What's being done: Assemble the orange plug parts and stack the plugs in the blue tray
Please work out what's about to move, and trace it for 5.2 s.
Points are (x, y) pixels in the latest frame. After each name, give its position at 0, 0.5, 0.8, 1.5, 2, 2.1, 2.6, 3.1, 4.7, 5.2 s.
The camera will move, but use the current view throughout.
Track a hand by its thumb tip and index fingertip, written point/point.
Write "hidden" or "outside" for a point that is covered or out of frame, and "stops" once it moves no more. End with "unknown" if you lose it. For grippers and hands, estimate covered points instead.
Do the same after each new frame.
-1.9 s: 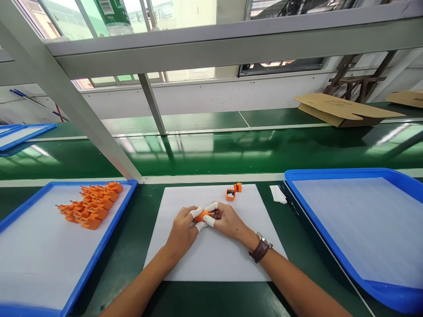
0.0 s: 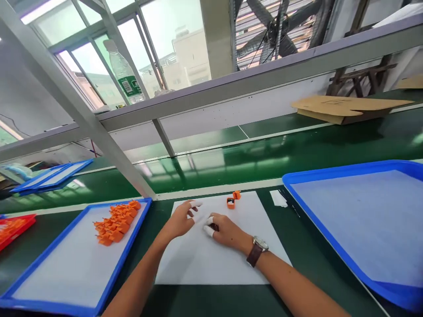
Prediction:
orange plug: (233, 200) (221, 191) (207, 211) (203, 215) (208, 215) (208, 216) (209, 219) (208, 219) (89, 233) hidden
left hand: (199, 217)/(200, 206) (228, 204)/(226, 192) (212, 223)/(211, 210) (201, 217)/(202, 210) (205, 220)/(204, 209) (206, 222)/(205, 210) (205, 224)/(207, 214) (207, 223)/(208, 212) (86, 223)/(88, 228) unknown
right hand: (208, 228)/(207, 232) (210, 220)/(213, 224) (218, 198)/(213, 209) (207, 216)/(206, 209) (210, 215)/(208, 210) (211, 214)/(210, 210) (211, 219)/(208, 216) (210, 212)/(210, 216) (214, 223)/(211, 218) (212, 222)/(209, 218)

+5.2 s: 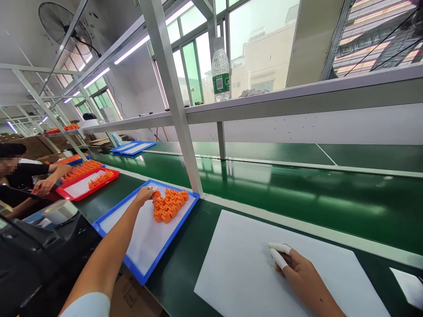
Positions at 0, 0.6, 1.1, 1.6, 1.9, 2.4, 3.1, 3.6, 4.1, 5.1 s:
right hand: (277, 258)/(269, 249) (281, 263)/(269, 248) (282, 245)/(276, 248) (287, 257)/(278, 250) (288, 259)/(276, 244) (284, 253)/(275, 238) (293, 266)/(279, 245) (297, 274)/(282, 249) unknown

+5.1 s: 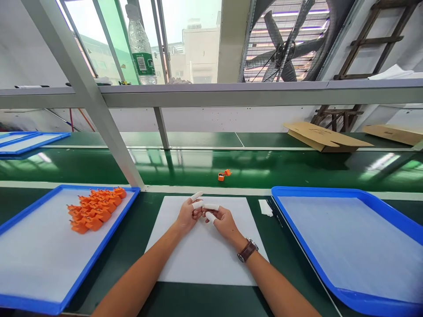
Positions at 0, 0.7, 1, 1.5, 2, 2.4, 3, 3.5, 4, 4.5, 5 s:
orange plug: (224, 175) (224, 175) (221, 169) (203, 210) (193, 208) (200, 208) (205, 207) (204, 208) (195, 207) (183, 202) (41, 221)
left hand: (202, 202)/(203, 198) (209, 183)/(204, 172) (213, 181)/(210, 175) (201, 219)/(203, 210) (194, 216)/(195, 209) (198, 213)/(198, 209) (199, 221)/(203, 210) (201, 219)/(205, 209) (196, 217)/(194, 204) (183, 201)/(184, 202) (62, 225)/(48, 223)
right hand: (207, 214)/(204, 207) (209, 208)/(206, 205) (213, 203)/(210, 202) (207, 210)/(205, 209) (202, 217)/(200, 213) (203, 217)/(202, 211) (207, 217)/(204, 214) (207, 212)/(206, 215) (213, 203)/(210, 212) (210, 209)/(208, 217) (210, 223)/(206, 221)

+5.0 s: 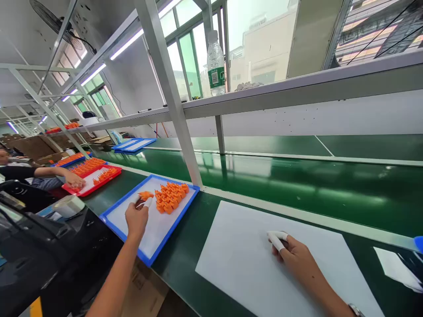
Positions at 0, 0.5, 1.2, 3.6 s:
orange plug: (145, 195) (153, 205) hidden hidden
left hand: (154, 201)/(148, 197) (155, 199)/(154, 198) (291, 234)/(290, 229) (288, 231)/(283, 237)
right hand: (277, 246)/(270, 240) (278, 252)/(270, 240) (272, 234)/(271, 237) (278, 210)/(271, 209)

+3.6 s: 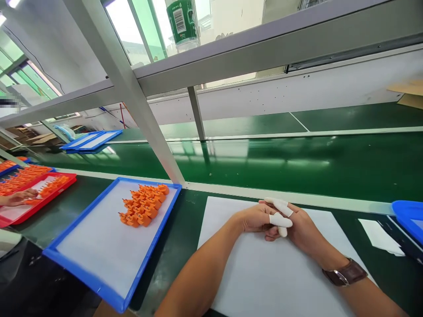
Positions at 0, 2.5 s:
right hand: (274, 204)/(264, 201) (285, 213)/(276, 217)

